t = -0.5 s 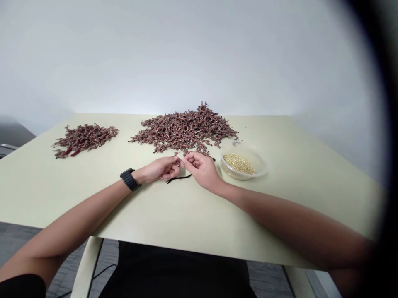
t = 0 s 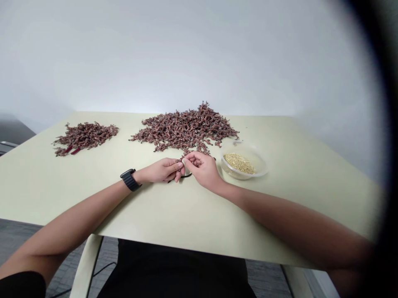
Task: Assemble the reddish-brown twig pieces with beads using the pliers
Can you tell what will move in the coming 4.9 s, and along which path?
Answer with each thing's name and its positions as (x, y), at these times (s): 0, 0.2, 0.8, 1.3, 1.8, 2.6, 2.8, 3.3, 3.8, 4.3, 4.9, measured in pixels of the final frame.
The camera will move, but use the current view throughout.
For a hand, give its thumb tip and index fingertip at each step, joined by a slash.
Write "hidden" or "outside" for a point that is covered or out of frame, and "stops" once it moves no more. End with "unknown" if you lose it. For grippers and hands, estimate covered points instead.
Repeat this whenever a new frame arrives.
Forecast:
left hand: (184, 164)/(184, 175) (186, 164)/(184, 175) (187, 166)/(184, 176) (186, 167)/(182, 178) (186, 167)/(180, 179) (182, 157)/(182, 169) (182, 159)/(180, 171) (185, 165)/(181, 174) (184, 166)/(180, 171) (184, 167)/(178, 172) (183, 170)/(176, 172)
right hand: (185, 160)/(185, 162) (185, 160)/(185, 163) (185, 160)/(185, 163) (186, 161)/(186, 164) (186, 162)/(186, 164) (189, 157)/(190, 160) (189, 157)/(189, 159) (187, 159)/(187, 162) (185, 161)/(186, 164) (185, 162)/(186, 164) (187, 166)/(188, 170)

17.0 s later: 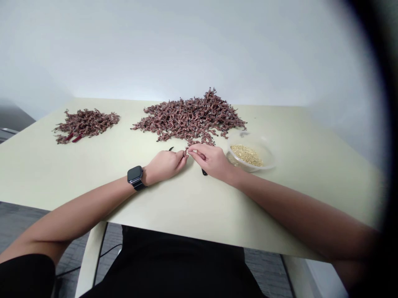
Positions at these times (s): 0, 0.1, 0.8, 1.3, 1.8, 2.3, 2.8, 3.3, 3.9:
left hand: (187, 158)/(181, 160) (187, 158)/(180, 160) (189, 160)/(183, 164) (189, 160)/(184, 163) (186, 156)/(180, 167) (188, 158)/(190, 150) (185, 153)/(185, 153) (183, 156)/(185, 155) (183, 154)/(184, 149)

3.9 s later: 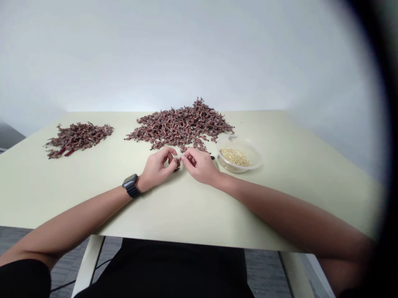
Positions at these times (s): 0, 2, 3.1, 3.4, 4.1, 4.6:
right hand: (183, 158)/(185, 161) (231, 149)/(236, 149) (181, 158)/(183, 160) stops

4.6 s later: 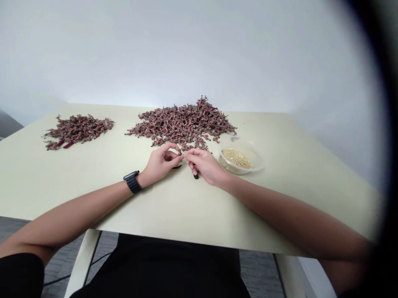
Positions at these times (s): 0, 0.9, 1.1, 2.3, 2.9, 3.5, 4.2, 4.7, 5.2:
left hand: (184, 159)/(180, 152) (184, 161)/(182, 154) (184, 161)/(181, 155) (185, 164)/(180, 157) stops

